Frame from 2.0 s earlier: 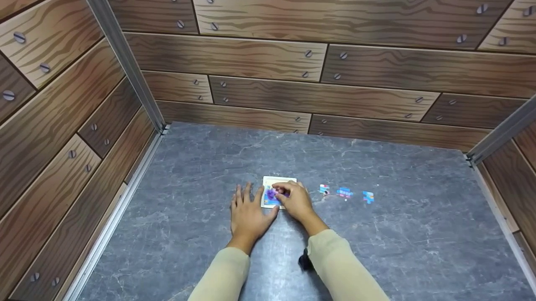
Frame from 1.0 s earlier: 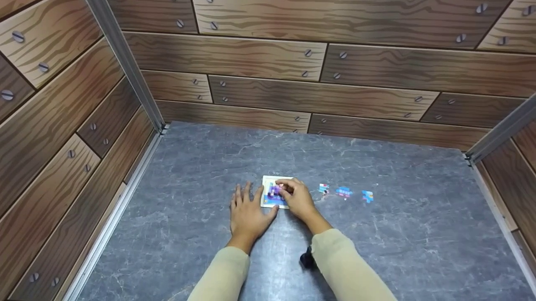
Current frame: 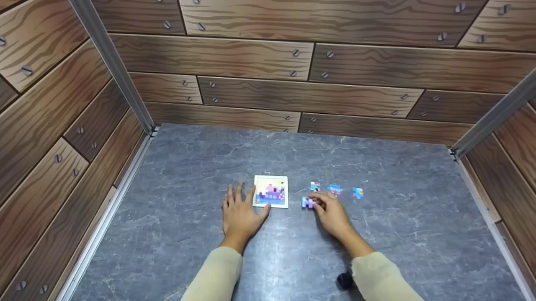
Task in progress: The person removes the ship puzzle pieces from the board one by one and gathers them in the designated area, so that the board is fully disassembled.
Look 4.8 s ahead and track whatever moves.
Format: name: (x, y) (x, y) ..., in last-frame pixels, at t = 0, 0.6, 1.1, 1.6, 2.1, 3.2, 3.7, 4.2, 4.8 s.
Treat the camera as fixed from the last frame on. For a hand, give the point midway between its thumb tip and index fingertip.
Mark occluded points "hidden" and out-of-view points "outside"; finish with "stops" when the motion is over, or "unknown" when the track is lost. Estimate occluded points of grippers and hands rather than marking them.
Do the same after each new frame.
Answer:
right hand: (317, 203) (326, 207) (324, 209) (325, 208) (325, 209) (327, 197) (294, 193) (282, 191) (282, 192)

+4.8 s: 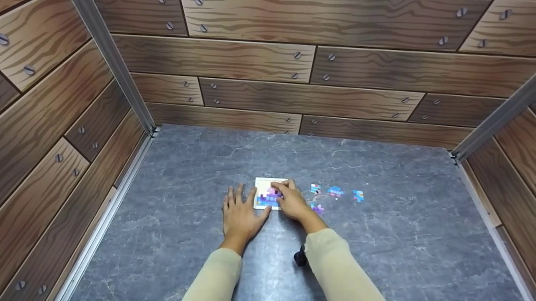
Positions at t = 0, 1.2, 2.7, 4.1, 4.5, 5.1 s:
pink cross-shaped puzzle piece: (271, 193) (273, 192) (277, 193) (318, 202) (334, 206) (337, 210)
right hand: (282, 194) (282, 195) (286, 194) (326, 204) (341, 205) (345, 210)

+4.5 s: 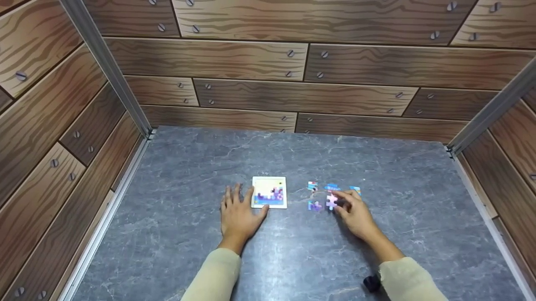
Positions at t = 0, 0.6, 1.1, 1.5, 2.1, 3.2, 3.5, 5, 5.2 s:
right hand: (339, 201) (342, 207) (339, 208) (340, 207) (341, 205) (287, 193) stops

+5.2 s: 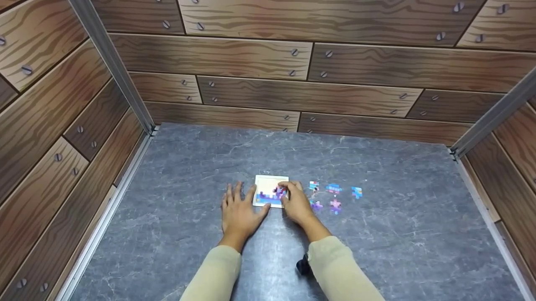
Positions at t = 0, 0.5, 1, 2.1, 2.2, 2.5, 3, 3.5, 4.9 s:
pink puzzle piece with dark spot: (280, 191) (280, 192) (282, 191) (281, 193) (283, 193) (288, 195) (323, 202) (354, 206) (356, 210)
right hand: (288, 194) (289, 194) (291, 193) (290, 194) (290, 194) (296, 196) (331, 204) (361, 207) (359, 212)

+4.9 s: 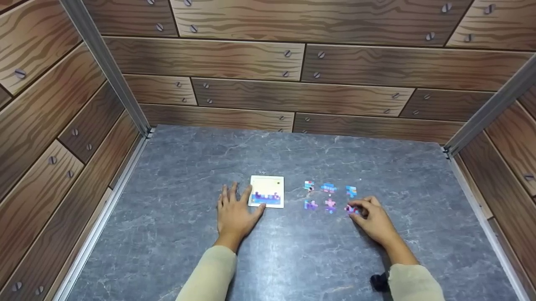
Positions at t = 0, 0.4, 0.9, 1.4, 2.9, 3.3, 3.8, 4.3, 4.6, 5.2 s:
right hand: (354, 211) (354, 209) (360, 199) (306, 187) (270, 198) stops

